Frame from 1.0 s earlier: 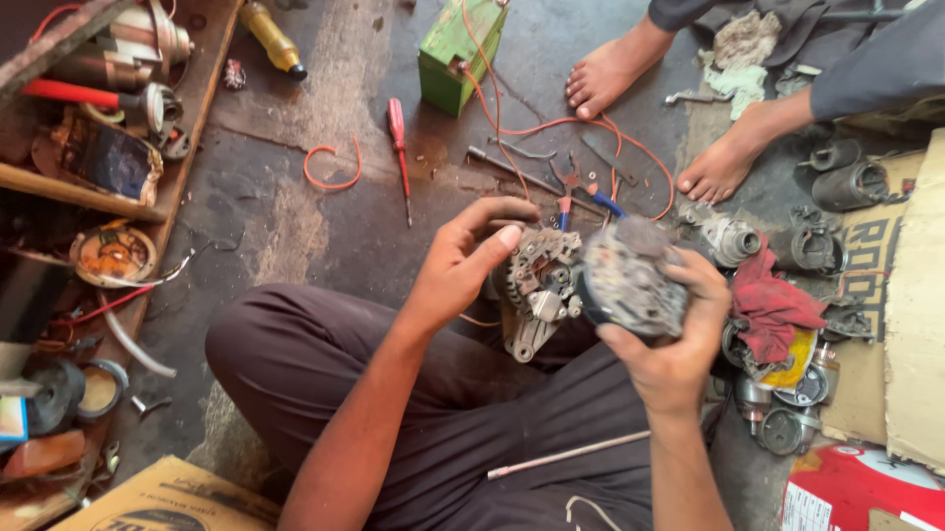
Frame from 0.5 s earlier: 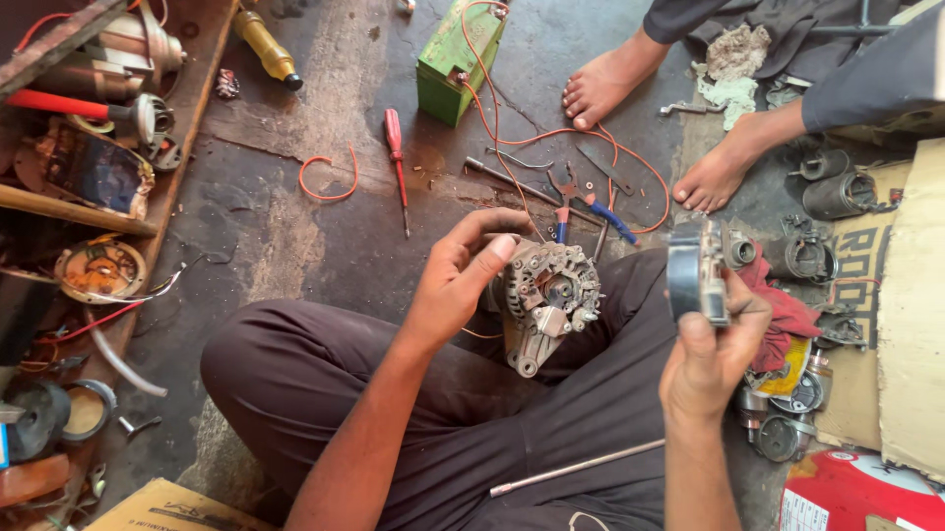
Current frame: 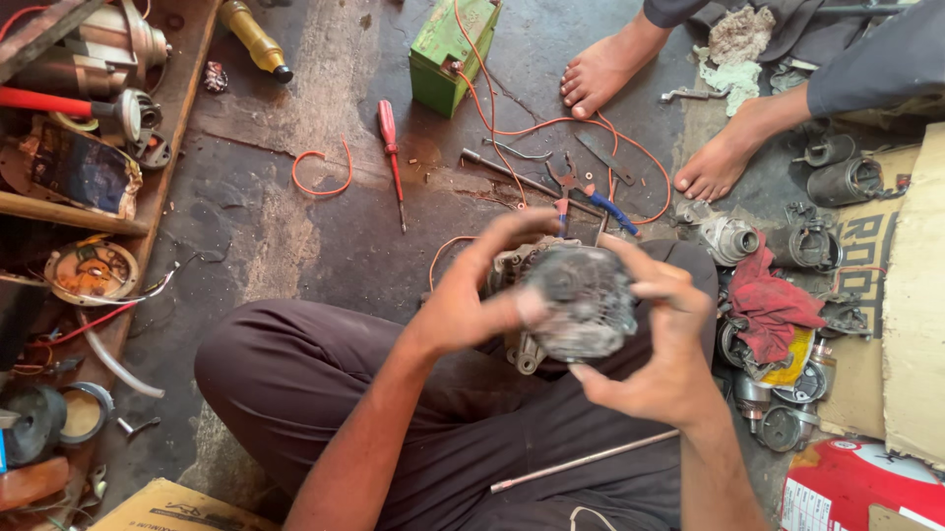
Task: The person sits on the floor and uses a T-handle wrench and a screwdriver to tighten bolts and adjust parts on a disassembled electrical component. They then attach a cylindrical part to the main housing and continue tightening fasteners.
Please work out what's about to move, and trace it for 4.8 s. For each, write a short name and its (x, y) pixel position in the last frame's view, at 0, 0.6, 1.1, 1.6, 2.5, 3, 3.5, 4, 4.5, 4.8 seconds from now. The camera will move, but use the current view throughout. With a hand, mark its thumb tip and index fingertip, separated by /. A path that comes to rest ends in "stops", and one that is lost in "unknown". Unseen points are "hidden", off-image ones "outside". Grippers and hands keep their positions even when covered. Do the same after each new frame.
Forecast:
round black vented alternator cover: (580, 302) (559, 286) (552, 294) (562, 294) stops
left hand: (539, 300)/(551, 223) (556, 304)/(509, 254) (532, 301)/(506, 265) (545, 301)/(508, 274) (528, 284)/(510, 272) (533, 280)/(514, 270) (532, 280)/(518, 255) stops
right hand: (578, 356)/(643, 290) (548, 355)/(635, 256) (580, 356)/(598, 235) (603, 340)/(592, 229) (552, 347)/(621, 249) (553, 349)/(616, 250) (554, 345)/(607, 249) (555, 348)/(610, 254) (554, 346)/(605, 265) (558, 349)/(602, 258)

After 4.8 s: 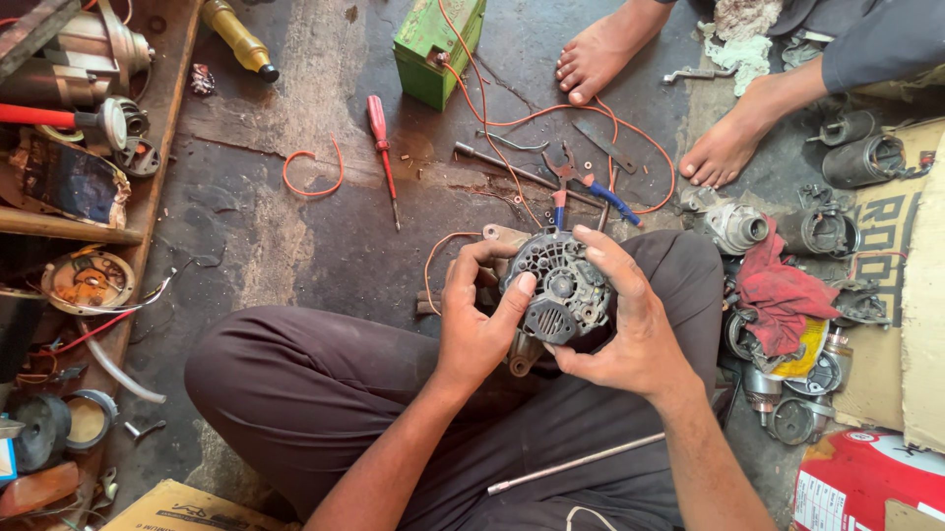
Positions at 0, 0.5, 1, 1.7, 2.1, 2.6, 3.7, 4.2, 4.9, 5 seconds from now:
silver alternator housing: (530, 291) (528, 292) (529, 296) (534, 293) (532, 292) (538, 289) (536, 289) (542, 291) (546, 306) (545, 308)
left hand: (528, 279)/(512, 251) (528, 287)/(508, 255) (524, 287)/(521, 235) (565, 345)/(535, 228) (553, 342)/(531, 230) (545, 282)/(495, 228) (532, 275)/(529, 232) (539, 273)/(533, 231) (514, 285)/(530, 250) (514, 285)/(530, 252)
right hand: (555, 346)/(595, 254) (545, 356)/(586, 256) (534, 343)/(583, 260) (683, 267)/(668, 306) (642, 298)/(677, 311) (613, 188)/(638, 211) (640, 364)/(638, 355) (591, 359)/(608, 351) (404, 169)/(401, 157) (410, 168)/(405, 163)

